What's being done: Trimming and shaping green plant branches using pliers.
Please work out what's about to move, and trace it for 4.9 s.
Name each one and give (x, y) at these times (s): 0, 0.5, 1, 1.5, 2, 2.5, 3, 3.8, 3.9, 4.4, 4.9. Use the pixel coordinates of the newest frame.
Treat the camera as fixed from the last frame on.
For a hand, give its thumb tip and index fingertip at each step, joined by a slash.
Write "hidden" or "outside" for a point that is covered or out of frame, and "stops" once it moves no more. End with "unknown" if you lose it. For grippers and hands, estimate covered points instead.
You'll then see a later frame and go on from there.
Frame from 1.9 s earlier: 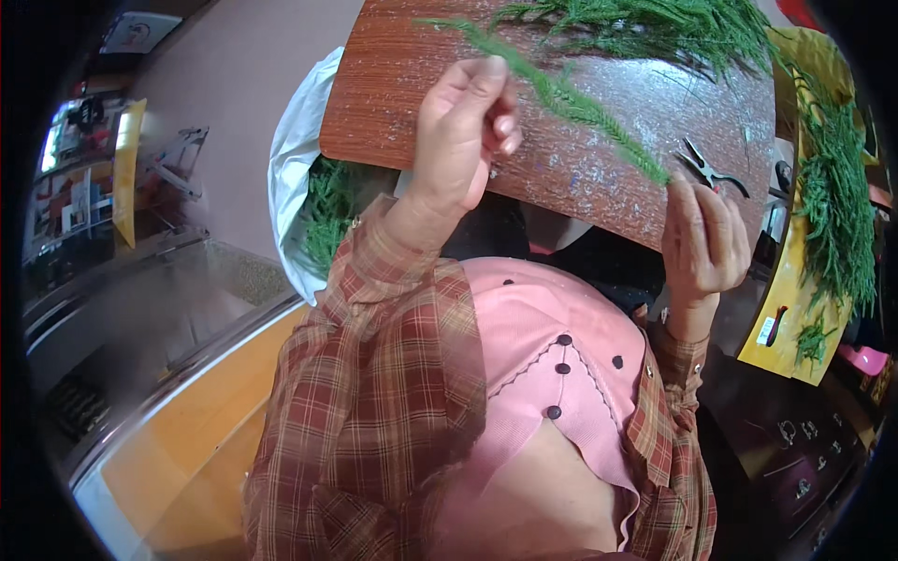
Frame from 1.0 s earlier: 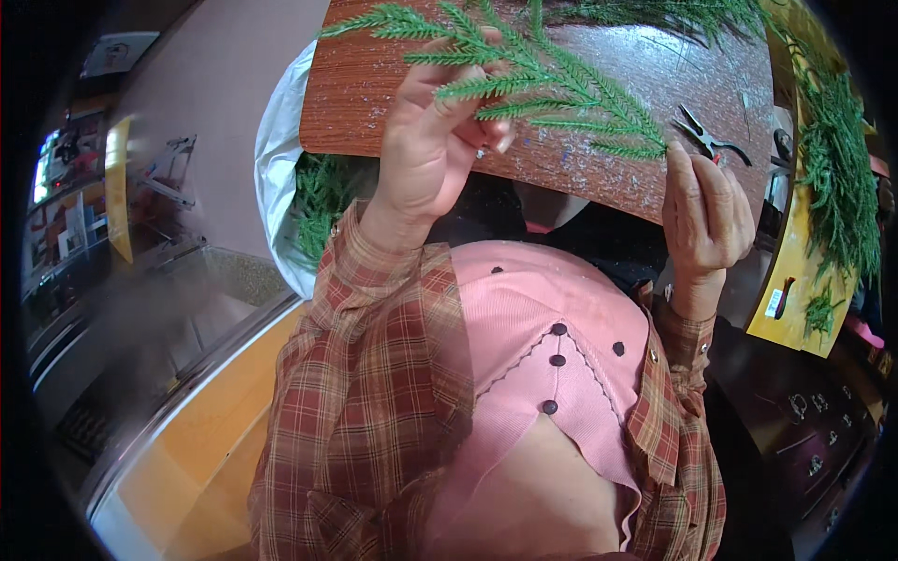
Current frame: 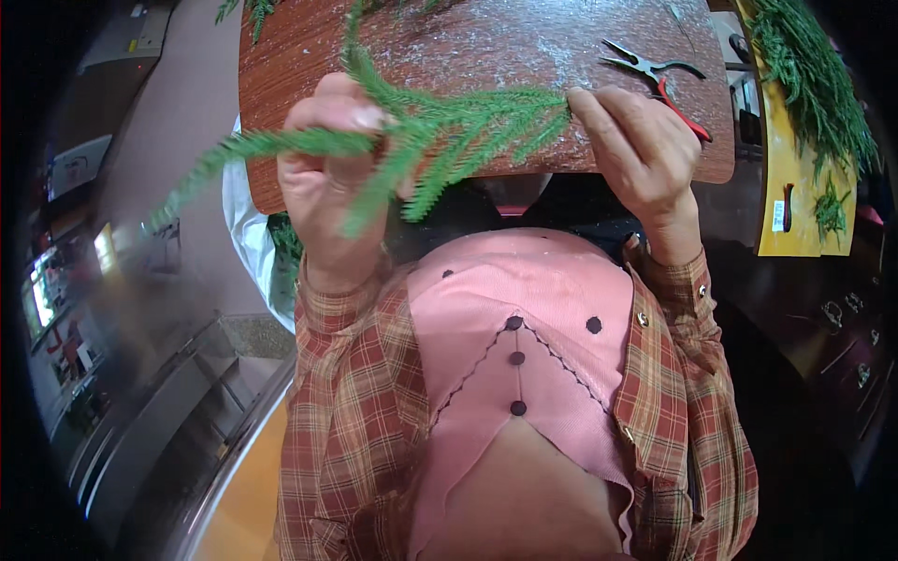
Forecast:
green conifer sprig with thin wire: (407, 129) (390, 105) (421, 118) (478, 129) (479, 141) (483, 146) (474, 141) (497, 184) (494, 188) (491, 197) (508, 179)
left hand: (359, 161)/(371, 124) (314, 144)/(308, 104) (315, 132)/(333, 97) (421, 124)/(442, 134) (459, 121)/(442, 125) (478, 125)/(460, 122) (462, 129)/(453, 122) (468, 150)/(474, 133) (470, 153)/(474, 136) (477, 158)/(485, 165) (509, 184)/(490, 171)
right hand: (585, 118)/(578, 94) (570, 129)/(556, 98) (593, 84)/(571, 84) (508, 97)/(499, 92) (491, 146)/(487, 120) (502, 149)/(494, 121) (486, 160)/(485, 141) (515, 170)/(520, 150) (511, 168)/(510, 147) (511, 186)/(501, 151) (515, 149)/(508, 154)

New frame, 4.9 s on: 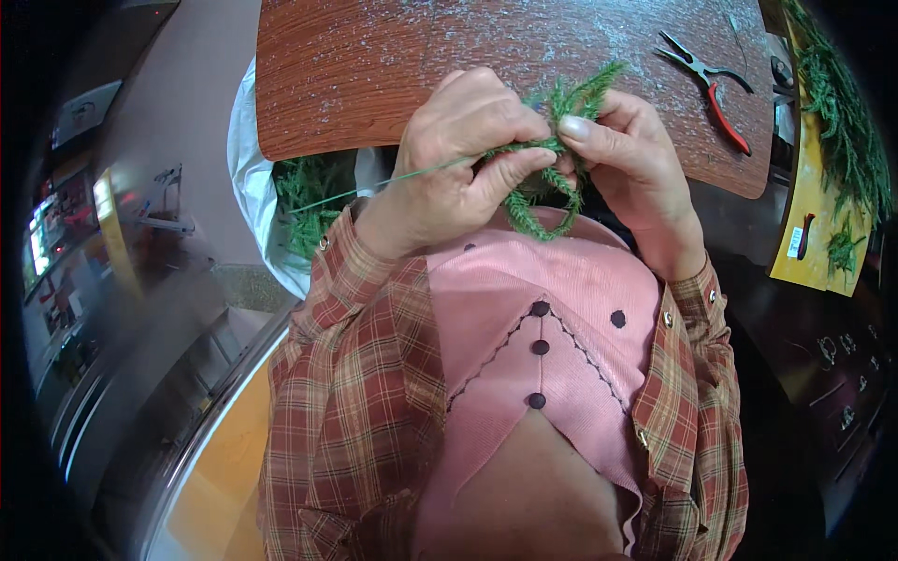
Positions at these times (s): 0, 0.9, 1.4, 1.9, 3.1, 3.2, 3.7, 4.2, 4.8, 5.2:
green conifer sprig with thin wire: (551, 151) (512, 121) (543, 140) (544, 178) (549, 169) (556, 161) (549, 124) (544, 133) (543, 129) (552, 146)
left hand: (552, 158)/(532, 140) (503, 89)/(507, 114) (542, 105)/(520, 108) (563, 174)/(526, 143) (569, 138)/(548, 117) (569, 121)/(547, 107) (541, 88)/(519, 84) (540, 93)/(511, 93) (548, 108)/(517, 96) (563, 121)/(538, 108)
right hand: (566, 121)/(555, 126) (542, 130)/(527, 76) (569, 102)/(552, 83) (552, 151)/(554, 145) (560, 110)/(570, 106) (566, 107)/(582, 97) (594, 97)/(575, 70) (565, 98)/(556, 83) (555, 94)/(555, 105) (571, 115)/(549, 113)

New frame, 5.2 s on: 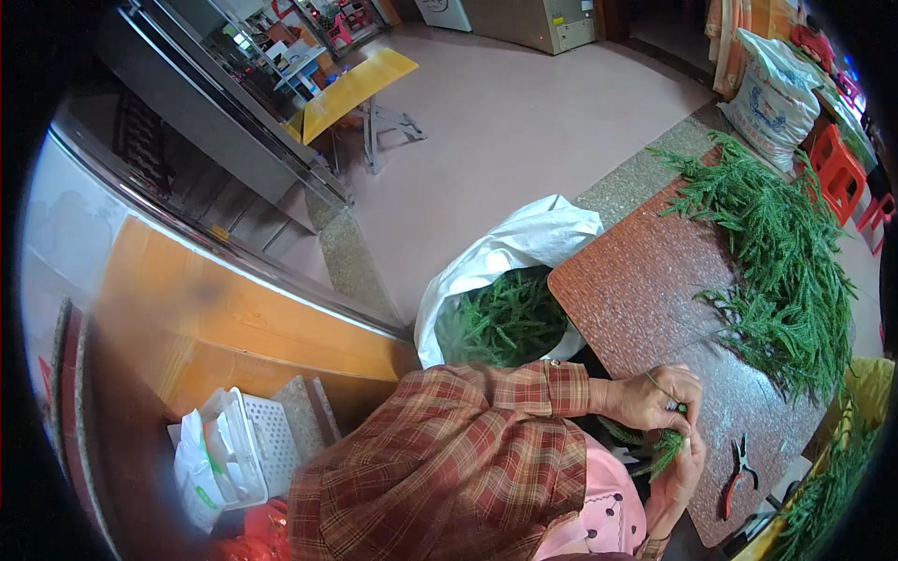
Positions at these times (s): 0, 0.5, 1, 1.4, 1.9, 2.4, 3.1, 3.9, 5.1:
green conifer sprig with thin wire: (665, 443) (672, 428) (676, 433) (678, 423) (671, 429) (665, 436) (666, 437) (710, 424) (673, 424)
left hand: (686, 438)/(681, 424) (685, 419)/(682, 404) (691, 419)/(685, 411) (694, 408)/(690, 412) (688, 412)/(676, 417) (689, 418)/(679, 412) (684, 428)/(680, 421) (686, 448)/(690, 447) (678, 422)/(664, 432)
right hand: (682, 437)/(674, 428) (671, 435)/(676, 427) (683, 426)/(705, 419) (697, 427)/(706, 417) (690, 434)/(701, 421) (682, 436)/(693, 427) (681, 437)/(684, 434) (708, 438)/(711, 450) (673, 437)/(689, 424)

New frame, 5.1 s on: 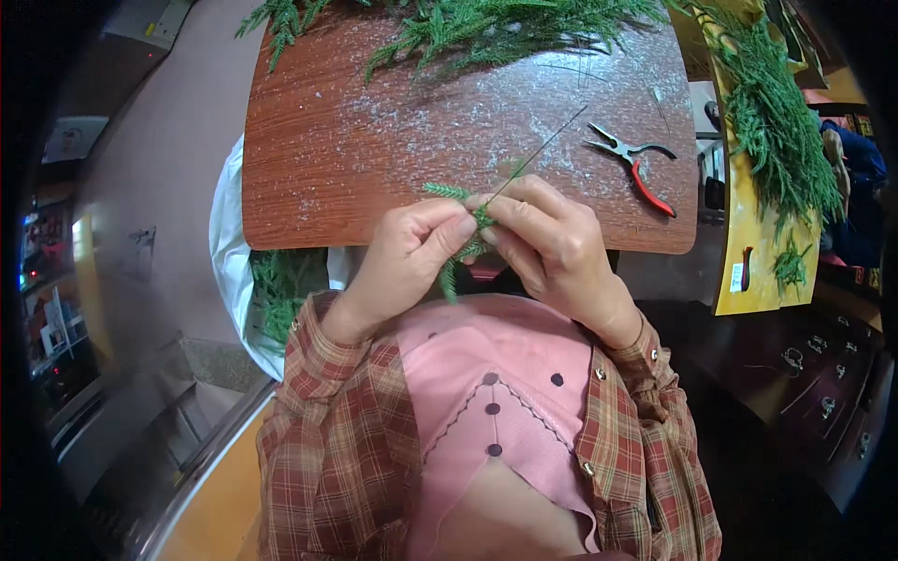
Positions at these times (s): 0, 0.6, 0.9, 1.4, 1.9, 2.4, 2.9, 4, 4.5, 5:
green conifer sprig with thin wire: (471, 224) (489, 211) (492, 193) (489, 194) (495, 191) (506, 198) (478, 198) (475, 184) (423, 166) (442, 182)
left hand: (471, 219)/(480, 235) (481, 216)/(484, 193) (486, 221)/(493, 210) (485, 219)/(491, 206) (494, 226)/(495, 214) (496, 233)/(503, 232) (472, 248)/(473, 239) (462, 240)/(467, 228) (437, 210)/(426, 201) (454, 212)/(433, 186)
right hand: (489, 237)/(485, 210) (522, 171)/(525, 180) (518, 173)/(513, 186) (566, 169)/(536, 208) (561, 167)/(536, 211) (562, 176)/(542, 222) (517, 204)/(504, 238) (508, 193)/(494, 222) (674, 189)/(672, 144) (651, 193)/(650, 152)

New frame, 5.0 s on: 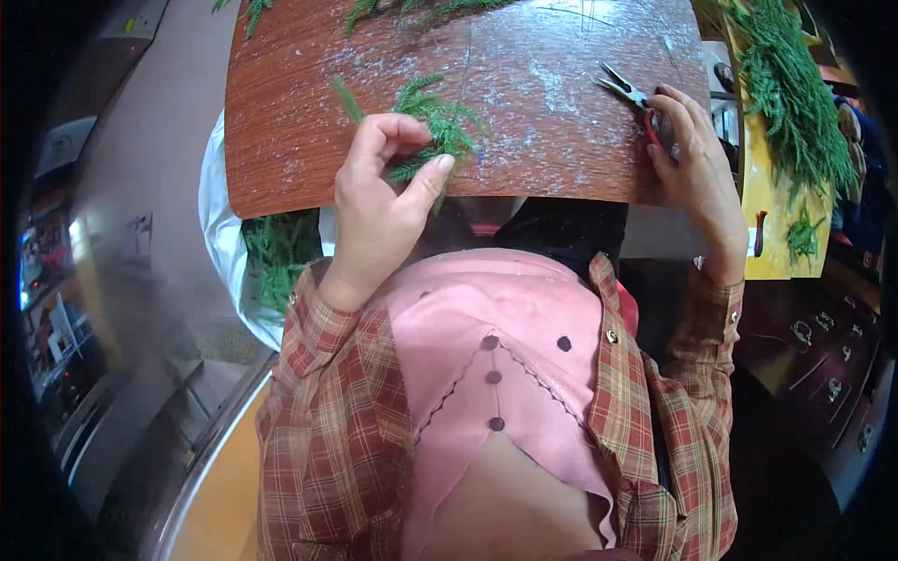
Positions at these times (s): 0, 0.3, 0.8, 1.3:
green conifer sprig with thin wire: (428, 129) (431, 124) (440, 124) (472, 151)
red and black needle-nose pliers: (641, 101) (634, 101) (662, 128) (583, 162)
left hand: (443, 161)/(418, 134) (447, 159)/(422, 134) (458, 167)/(436, 147) (481, 188)/(463, 162)
right hand: (660, 141)/(657, 97) (661, 134)/(649, 101) (649, 175)/(627, 120) (586, 223)/(550, 150)

